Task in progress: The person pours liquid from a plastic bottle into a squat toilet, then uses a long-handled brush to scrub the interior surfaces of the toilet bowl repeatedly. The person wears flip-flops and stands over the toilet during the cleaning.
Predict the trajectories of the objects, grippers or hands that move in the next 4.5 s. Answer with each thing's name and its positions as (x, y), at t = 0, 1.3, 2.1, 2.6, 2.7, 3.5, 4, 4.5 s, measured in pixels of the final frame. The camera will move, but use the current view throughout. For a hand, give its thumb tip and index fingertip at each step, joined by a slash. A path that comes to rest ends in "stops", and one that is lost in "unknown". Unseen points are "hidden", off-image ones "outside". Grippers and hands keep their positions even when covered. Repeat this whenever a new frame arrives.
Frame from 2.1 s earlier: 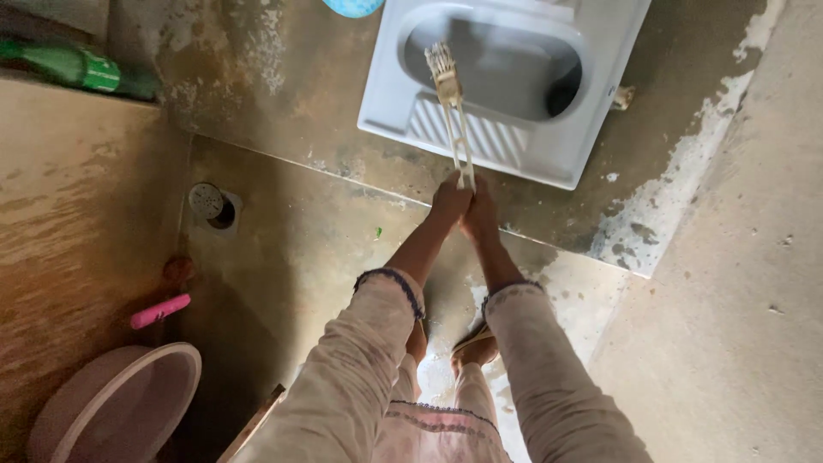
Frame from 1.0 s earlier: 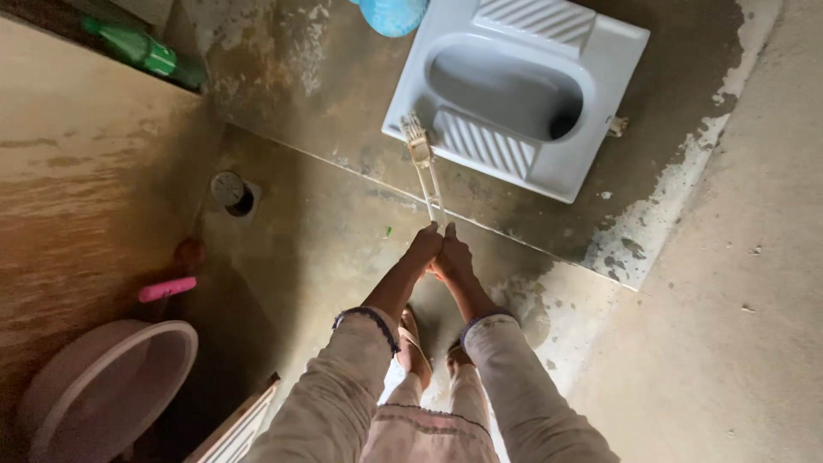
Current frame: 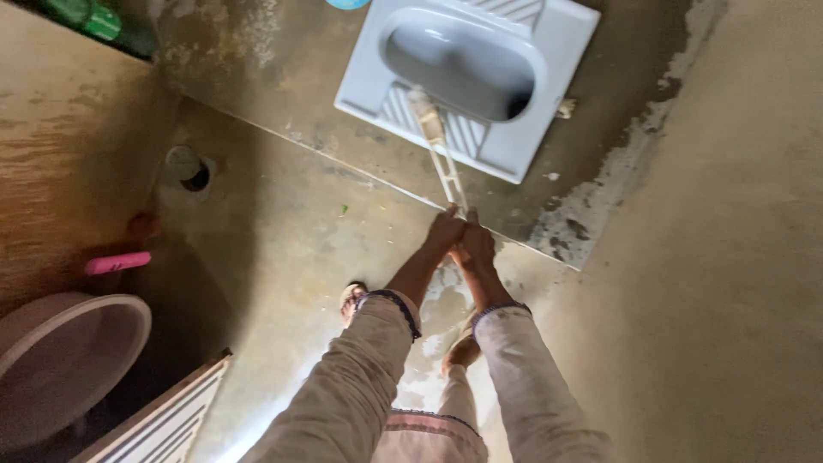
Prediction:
long-handled cream toilet brush: (441, 154) (500, 166) (528, 202) (512, 160) (516, 161) (522, 152) (494, 157) (475, 160)
left hand: (463, 228)/(463, 223) (515, 249)/(526, 217) (513, 254)/(529, 233) (515, 267)/(537, 200) (509, 256)/(538, 207) (502, 251)/(534, 209) (485, 259)/(509, 209) (462, 263)/(487, 218)
right hand: (446, 237)/(473, 205) (507, 253)/(534, 223) (524, 265)/(538, 236) (499, 227)/(511, 221) (498, 226)/(510, 218) (529, 266)/(545, 249) (476, 237)/(490, 216) (459, 235)/(474, 216)

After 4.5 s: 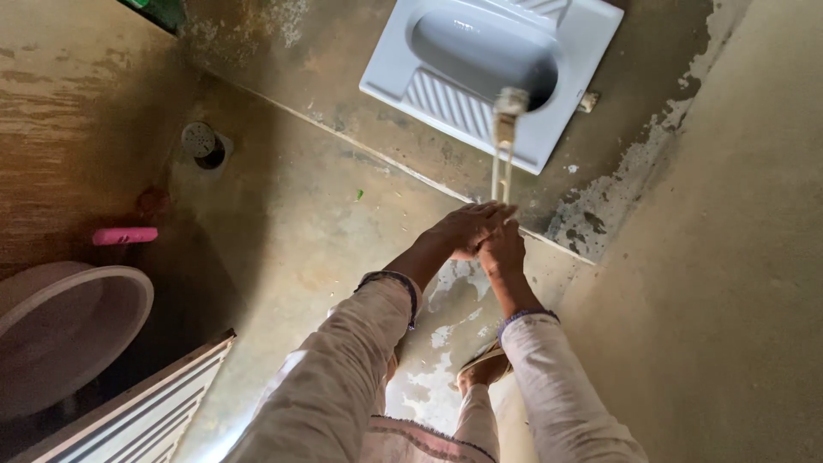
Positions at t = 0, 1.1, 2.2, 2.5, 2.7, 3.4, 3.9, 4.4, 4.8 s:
long-handled cream toilet brush: (504, 154) (445, 129) outside outside (563, 7) outside outside (624, 45) (631, 88)
left hand: (485, 254)/(514, 210) (475, 177)/(481, 151) (549, 45)/(551, 7) (555, 53)/(563, 22) (563, 84)/(577, 58) (553, 50)/(561, 30) (533, 41)/(538, 12) (596, 126)/(616, 105) (611, 160)/(618, 149)
right hand: (482, 229)/(497, 211) (479, 175)/(480, 170) (549, 41)/(551, 30) (561, 37)/(563, 35) (574, 66)/(578, 65) (550, 47)/(553, 50) (533, 35)/(534, 32) (600, 106)/(609, 107) (609, 170)/(613, 170)

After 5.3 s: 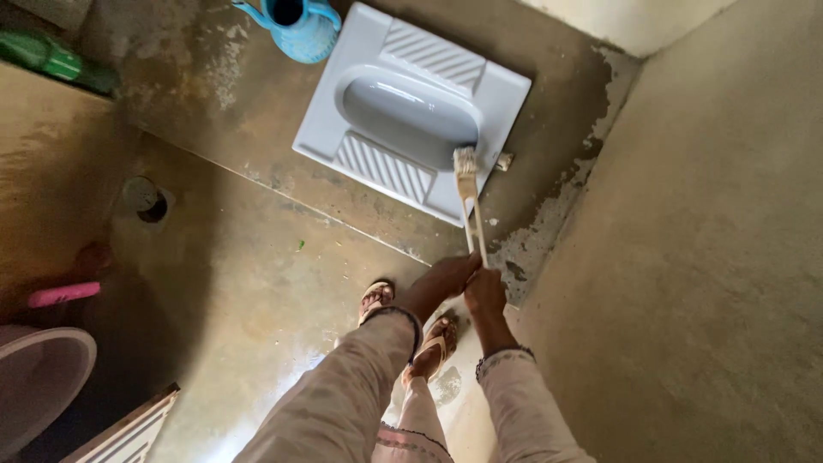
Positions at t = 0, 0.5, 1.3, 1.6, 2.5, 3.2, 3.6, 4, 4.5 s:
long-handled cream toilet brush: (472, 216) (400, 220) (301, 156) (303, 164) (379, 207) (401, 230) (418, 226) (455, 201) (482, 172)
left hand: (475, 271)/(476, 265) (407, 280)/(410, 271) (332, 198)/(326, 182) (326, 212)/(322, 196) (387, 267)/(400, 245) (415, 292)/(424, 272) (427, 280)/(429, 276) (452, 252)/(463, 238) (476, 224)/(488, 208)
right hand: (466, 278)/(469, 276) (409, 282)/(415, 273) (335, 193)/(337, 191) (325, 214)/(331, 209) (391, 262)/(400, 265) (412, 293)/(423, 287) (418, 285)/(429, 280) (446, 260)/(456, 257) (465, 231)/(480, 225)

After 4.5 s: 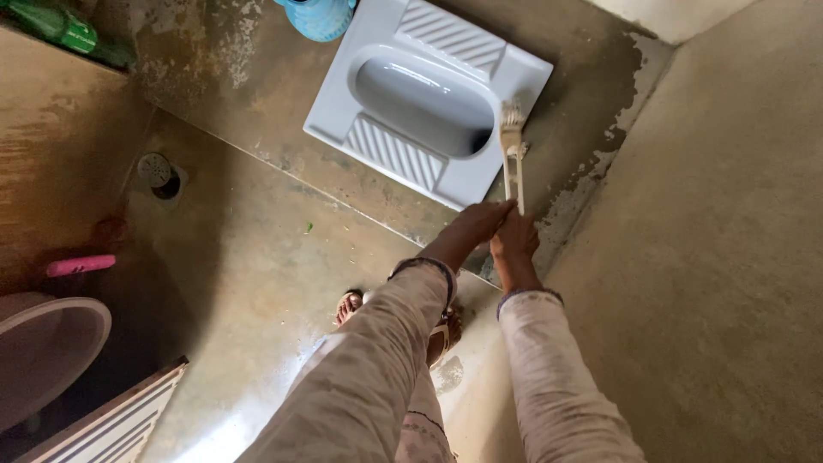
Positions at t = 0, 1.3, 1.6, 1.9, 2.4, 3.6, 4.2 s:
long-handled cream toilet brush: (513, 165) (422, 133) (394, 87) (373, 40) (402, 12) (703, 54) (790, 23)
left hand: (503, 218)/(516, 202) (428, 178)/(429, 144) (396, 128)/(397, 95) (387, 87)/(390, 51) (428, 62)/outside (733, 68)/(770, 17) (737, 70)/(788, 21)
right hand: (493, 224)/(508, 218) (430, 173)/(434, 166) (404, 124)/(407, 122) (387, 79)/(393, 76) (429, 18)/(434, 17) (790, 21)/(783, 31) (812, 39)/outside

